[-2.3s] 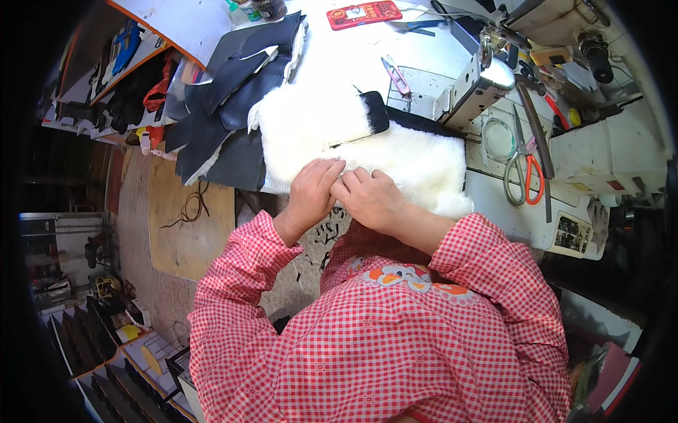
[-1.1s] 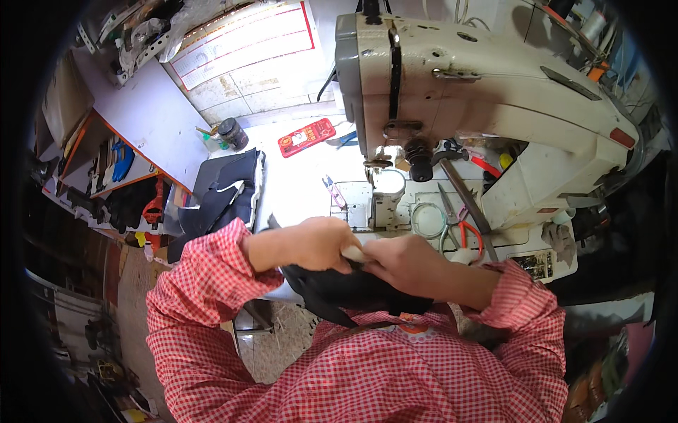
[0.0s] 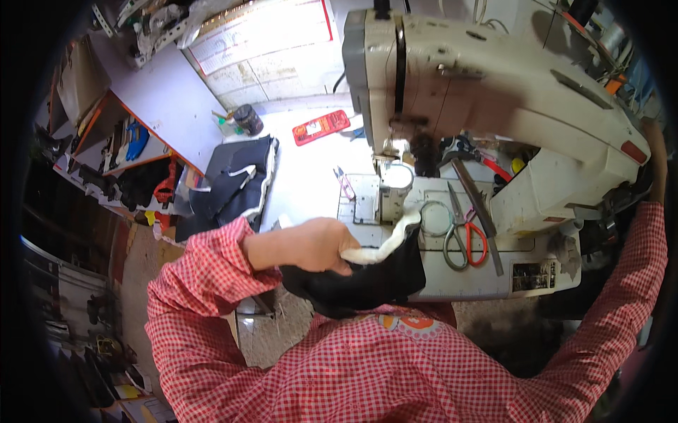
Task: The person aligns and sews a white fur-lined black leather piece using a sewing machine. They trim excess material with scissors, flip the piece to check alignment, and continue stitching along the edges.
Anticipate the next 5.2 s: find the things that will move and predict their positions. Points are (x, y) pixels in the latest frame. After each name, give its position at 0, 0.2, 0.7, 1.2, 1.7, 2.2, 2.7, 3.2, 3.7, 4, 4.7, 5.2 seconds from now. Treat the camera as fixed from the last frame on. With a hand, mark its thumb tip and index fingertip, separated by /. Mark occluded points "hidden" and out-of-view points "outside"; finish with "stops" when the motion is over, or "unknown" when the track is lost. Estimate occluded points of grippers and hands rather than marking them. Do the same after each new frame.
black leather piece with white fur lining: (358, 277) (357, 273) (359, 283) (380, 252) (397, 239) (386, 228) (372, 226) (377, 228) (370, 219) (368, 199) (371, 216) (374, 225)
left hand: (345, 275)/(351, 260) (346, 266)/(352, 250) (351, 266)/(360, 251) (358, 216)/(360, 209) (369, 178)/(365, 178) (401, 114)/(402, 111) (349, 238)/(355, 223) (398, 228)/(404, 213) (399, 214)/(397, 194) (401, 185)/(392, 173) (315, 172)/(352, 165) (320, 191)/(335, 183)
right hand: (644, 121)/(642, 110) (643, 145)/(641, 120) (363, 265)/(373, 252) (389, 215)/(397, 221) (402, 190)/(408, 193) (421, 186)/(414, 187) (417, 179)/(409, 178) (413, 182)/(407, 186) (413, 180)/(406, 181) (418, 163)/(413, 168) (418, 188)/(413, 197) (414, 203)/(410, 213)

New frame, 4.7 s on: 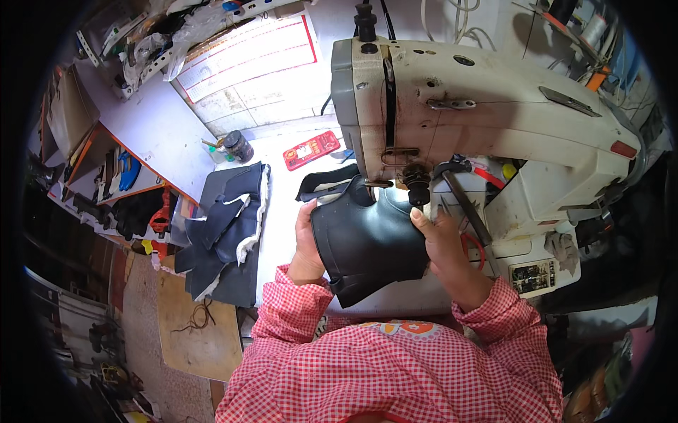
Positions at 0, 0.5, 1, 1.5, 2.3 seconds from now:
black leather piece with white fur lining: (369, 239) (372, 247) (388, 245) (378, 251) (391, 255)
left hand: (310, 199)/(345, 190) (316, 217)/(330, 208) (373, 231)/(331, 209) (378, 221)/(378, 220) (384, 216)/(384, 214)
right hand: (412, 208)/(408, 217) (410, 222)/(406, 232) (408, 224)/(403, 227) (403, 222)/(395, 222) (406, 214)/(408, 194)

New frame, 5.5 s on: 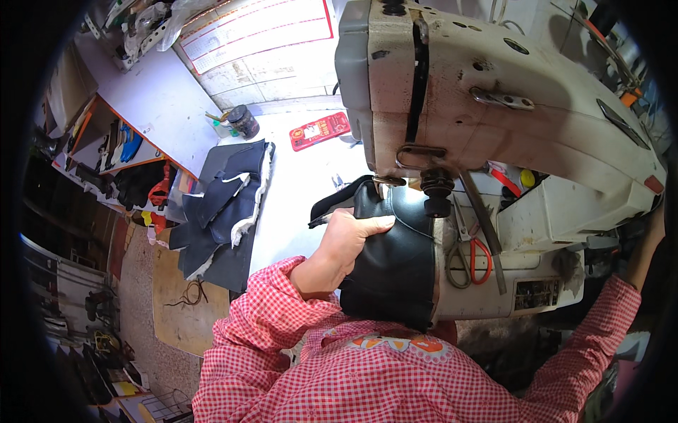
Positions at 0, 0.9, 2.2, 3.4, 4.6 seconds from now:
black leather piece with white fur lining: (390, 254) (394, 259) (406, 238) (413, 234) (386, 233)
left hand: (391, 221)/(390, 217) (390, 215)/(391, 216) (411, 254)/(391, 225) (419, 261)/(405, 235) (363, 231)/(374, 192)

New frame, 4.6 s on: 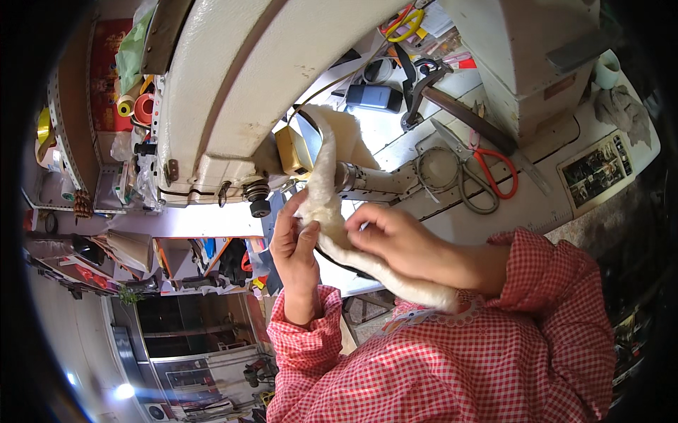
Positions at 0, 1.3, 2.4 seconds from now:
black leather piece with white fur lining: (334, 217) (349, 206) (341, 202)
left hand: (314, 226)/(303, 194) (366, 222)/(349, 219) (366, 224)/(360, 223)
right hand: (348, 243)/(345, 233) (370, 189)/(374, 188) (370, 202)/(368, 202)

